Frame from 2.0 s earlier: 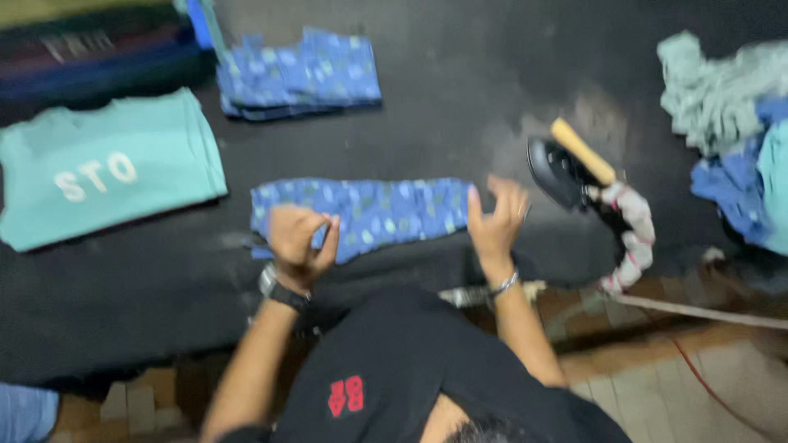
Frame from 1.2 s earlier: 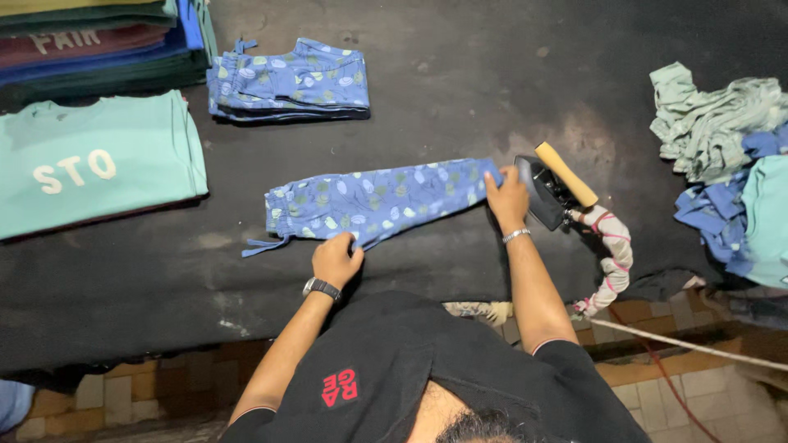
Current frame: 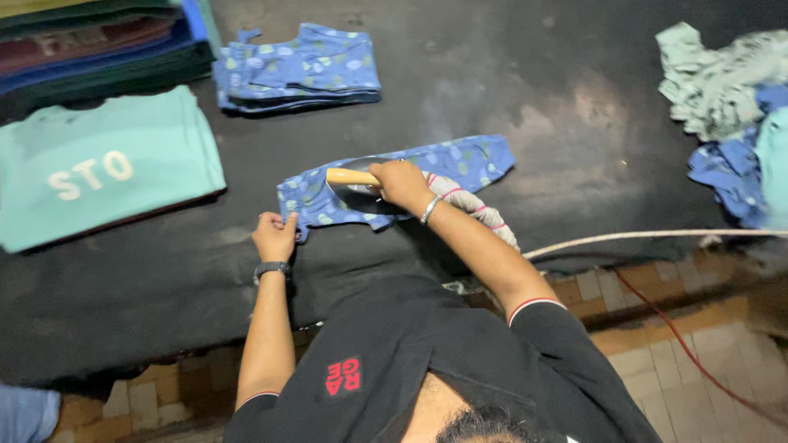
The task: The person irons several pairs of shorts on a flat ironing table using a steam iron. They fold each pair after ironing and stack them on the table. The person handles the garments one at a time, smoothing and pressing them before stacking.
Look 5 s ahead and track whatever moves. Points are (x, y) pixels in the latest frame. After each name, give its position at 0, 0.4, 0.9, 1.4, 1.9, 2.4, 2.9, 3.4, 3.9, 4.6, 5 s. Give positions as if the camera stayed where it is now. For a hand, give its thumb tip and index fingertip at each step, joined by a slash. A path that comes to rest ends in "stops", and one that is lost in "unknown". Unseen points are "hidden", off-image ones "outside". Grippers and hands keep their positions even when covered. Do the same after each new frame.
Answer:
blue patterned pants: (392, 185) (385, 179) (380, 196) (347, 157) (353, 173) (356, 181) (357, 182) (355, 176) (361, 177) (366, 164) (355, 174)
steam iron with wooden handle: (363, 186) (549, 142) (545, 139) (545, 139) (545, 139) (545, 139) (545, 139) (545, 139) (545, 139) (511, 100) (390, 149)
left hand: (294, 216)/(282, 223) (291, 199)/(276, 199) (302, 208)/(288, 191) (246, 205)/(245, 200) (260, 213)/(252, 211) (319, 193)/(315, 178) (356, 186)/(341, 153) (382, 187)/(373, 157) (367, 184)/(359, 157) (272, 211)/(260, 210) (279, 212)/(265, 214)
right hand: (380, 185)/(382, 178) (544, 150)/(558, 143) (479, 149)/(478, 134) (476, 161)/(474, 154) (471, 170)/(479, 169) (468, 171)/(478, 170) (465, 169)/(463, 164) (465, 168)/(466, 158) (459, 165)/(470, 139) (521, 115)/(528, 96) (394, 153)/(407, 140)

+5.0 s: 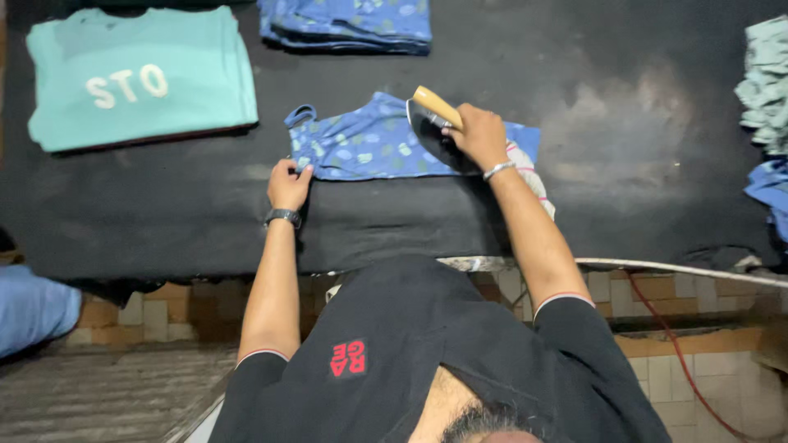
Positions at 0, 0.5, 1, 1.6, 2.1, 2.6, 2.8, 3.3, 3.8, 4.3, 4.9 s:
blue patterned pants: (396, 145) (390, 156) (397, 151) (413, 140) (407, 141) (406, 132) (398, 141) (366, 131) stops
steam iron with wooden handle: (443, 129) (411, 130) (398, 127) (339, 151) (566, 142) (627, 127) stops
left hand: (310, 167)/(296, 167) (315, 161)/(301, 158) (306, 170)/(294, 156) (304, 172)/(291, 166) (305, 166)/(288, 156) (440, 177)/(437, 144) (440, 181)/(438, 149) (356, 131)/(341, 121) (405, 142)/(397, 109) (450, 143)/(436, 113) (297, 160)/(280, 157)
right hand: (444, 132)/(461, 121) (419, 124)/(431, 113) (412, 132)/(419, 122) (361, 157)/(364, 145) (574, 152)/(586, 142) (544, 135)/(562, 140) (511, 150)/(529, 156) (395, 179)/(399, 156) (424, 171)/(433, 164) (438, 175)/(438, 176) (401, 180)/(423, 145)

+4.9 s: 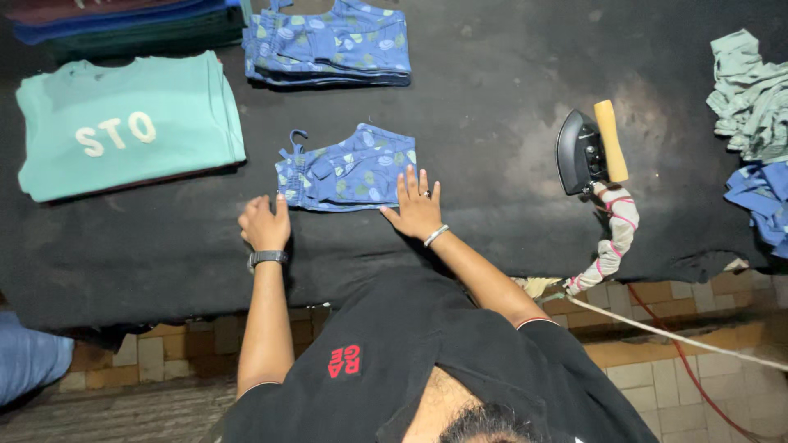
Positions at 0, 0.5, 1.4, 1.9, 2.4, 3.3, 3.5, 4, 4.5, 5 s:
blue patterned pants: (347, 172) (346, 166) (323, 9) (333, 89) stops
pale green drawstring pants: hidden hidden hidden hidden hidden hidden hidden hidden outside (643, 86)
left hand: (284, 199)/(267, 198) (292, 180)/(267, 176) (262, 49)/(236, 47) (381, 247)/(375, 226) (391, 232)/(385, 212) (439, 276)/(437, 278) (434, 275)/(431, 277) (420, 257)/(417, 254) (428, 210)/(422, 202) (425, 198)/(415, 184)
right hand: (384, 209)/(403, 176) (404, 185)/(397, 178) (400, 76)/(400, 62) (403, 240)/(402, 220) (417, 227)/(417, 209) (511, 302)/(514, 307) (514, 311)/(515, 314) (684, 176)/(691, 172) (747, 112)/(777, 100) (618, 167)/(617, 157)

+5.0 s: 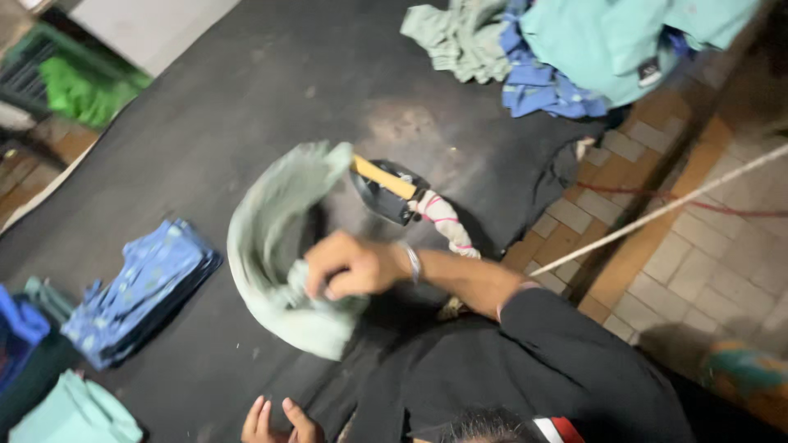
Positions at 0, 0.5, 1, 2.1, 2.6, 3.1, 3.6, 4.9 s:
pale green drawstring pants: (277, 246) (270, 403) outside outside outside outside outside (284, 408)
left hand: (288, 393)/(268, 396) (265, 415)/(235, 407) outside outside outside outside outside (314, 442)/(299, 436)
right hand: (330, 295)/(318, 293) (328, 389)/(295, 355) (261, 389)/(243, 364) outside outside outside/(269, 438) outside/(295, 427) (357, 351)/(357, 324)

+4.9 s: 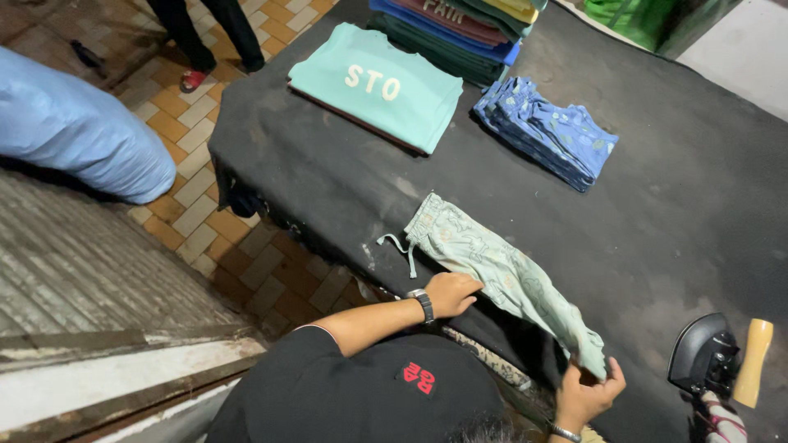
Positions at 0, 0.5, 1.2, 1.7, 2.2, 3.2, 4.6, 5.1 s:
pale green drawstring pants: (505, 271) (514, 279) (494, 255) (490, 260) (490, 255) (485, 257) (492, 259) (494, 257)
left hand: (474, 299)/(480, 286) (484, 287)/(482, 281) (466, 265)/(470, 260) (459, 273)/(468, 257) (458, 268)/(465, 253) (456, 262)/(453, 255) (457, 266)/(450, 261) (454, 267)/(447, 261)
right hand: (575, 354)/(605, 355) (593, 368)/(588, 373) (582, 321)/(579, 320) (585, 313)/(583, 316) (560, 331)/(573, 314) (577, 325)/(591, 330) (575, 331)/(590, 342) (583, 321)/(586, 330)

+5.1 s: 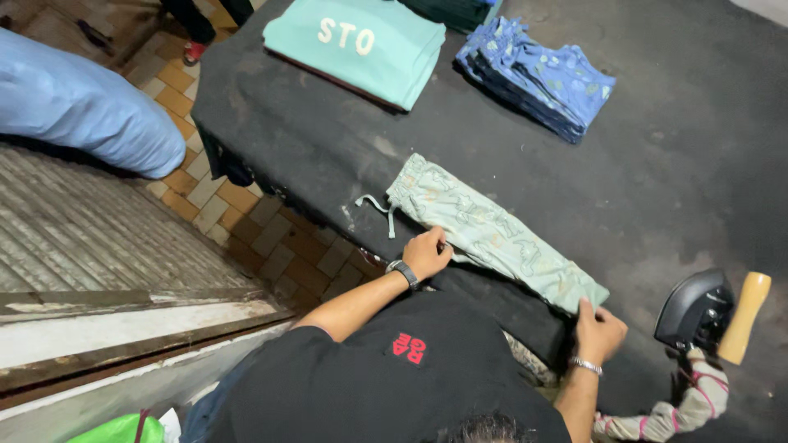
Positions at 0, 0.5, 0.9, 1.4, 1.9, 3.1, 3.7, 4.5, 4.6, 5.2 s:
steam iron with wooden handle: (709, 315) (709, 315) (709, 315) (709, 315) (709, 315) (709, 315) (709, 315) (736, 306) (742, 294) (629, 231)
pale green drawstring pants: (490, 234) (487, 238) (475, 233) (508, 143) (537, 176) (547, 208) (550, 208) (563, 206) (560, 206) (543, 199)
left hand: (448, 247)/(440, 242) (433, 249)/(432, 235) (443, 246)/(437, 243) (418, 86)/(416, 86) (492, 207)/(482, 209) (539, 229)/(558, 207) (568, 266)/(595, 249) (516, 230)/(513, 224) (517, 229)/(513, 223) (507, 229)/(505, 225)
right hand: (587, 296)/(591, 304) (585, 310)/(598, 318) (580, 302)/(590, 316) (648, 202)/(648, 202) (668, 234)/(676, 232) (646, 274)/(670, 250) (671, 274)/(692, 269) (738, 316)/(764, 330) (742, 307)/(778, 309) (638, 231)/(661, 230)

